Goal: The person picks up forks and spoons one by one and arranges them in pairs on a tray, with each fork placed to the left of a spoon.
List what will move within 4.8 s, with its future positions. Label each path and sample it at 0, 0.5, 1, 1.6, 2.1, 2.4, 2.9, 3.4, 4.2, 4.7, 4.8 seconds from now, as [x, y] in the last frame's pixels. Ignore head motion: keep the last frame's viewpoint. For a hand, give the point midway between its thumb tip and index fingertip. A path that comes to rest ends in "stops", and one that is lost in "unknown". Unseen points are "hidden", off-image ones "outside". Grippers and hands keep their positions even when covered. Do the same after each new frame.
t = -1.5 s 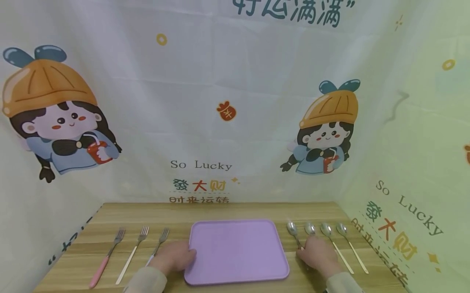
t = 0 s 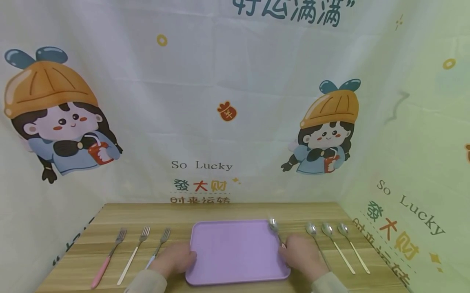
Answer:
spoon with brown bear handle: [281, 242] [276, 247] stops
right hand: [276, 243] [270, 246] [269, 246] [268, 246] [273, 241] [282, 240] [302, 241] [307, 244] stops

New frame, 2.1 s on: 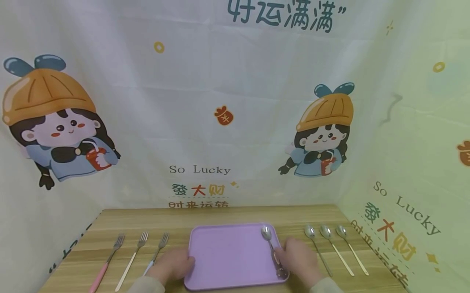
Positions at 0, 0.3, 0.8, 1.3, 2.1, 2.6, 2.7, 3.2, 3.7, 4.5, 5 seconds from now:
right hand: [272, 245] [280, 243] [300, 244] [306, 247] [308, 248] [308, 248] [308, 249] [307, 249] [306, 250] [306, 250] [303, 247]

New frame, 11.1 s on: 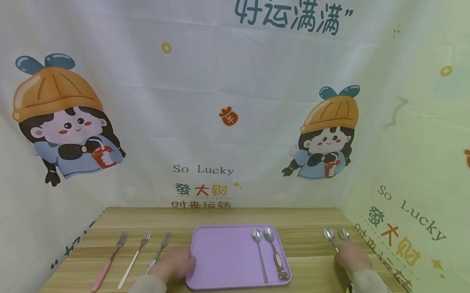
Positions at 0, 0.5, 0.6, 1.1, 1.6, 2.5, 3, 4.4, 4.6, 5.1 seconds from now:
spoon with cream handle: [338, 251] [337, 253] [334, 252] [321, 246] [288, 240] [252, 252] [250, 255] stops

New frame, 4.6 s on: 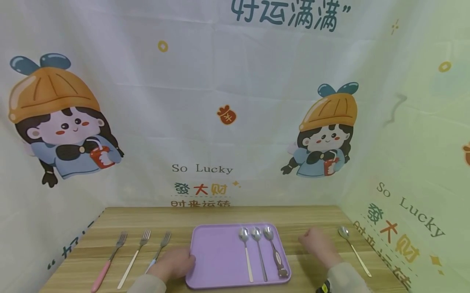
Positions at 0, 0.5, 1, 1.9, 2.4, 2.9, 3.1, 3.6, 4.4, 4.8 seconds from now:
spoon with cream handle: [355, 252] [355, 252] [351, 248] [351, 250] [336, 247] [323, 245] [318, 244] [285, 239] [240, 255] [237, 255]
right hand: [293, 235] [331, 239] [342, 249] [342, 252] unknown

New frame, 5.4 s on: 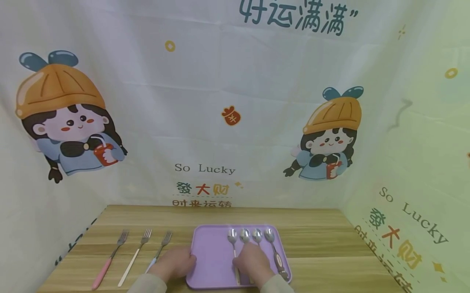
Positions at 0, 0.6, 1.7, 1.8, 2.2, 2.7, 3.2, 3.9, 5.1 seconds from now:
fork with light blue handle: [158, 256] [158, 256] [158, 256] [158, 256] [158, 256] [158, 256] [158, 259] [160, 259] [184, 248]
left hand: [191, 250] [191, 250] [192, 249] [191, 249] [191, 249] [171, 240] [152, 256] [154, 261] [175, 249]
right hand: [234, 254] [237, 246] [273, 246] [273, 246] [274, 247] [274, 246] [274, 246] [274, 246] [272, 242]

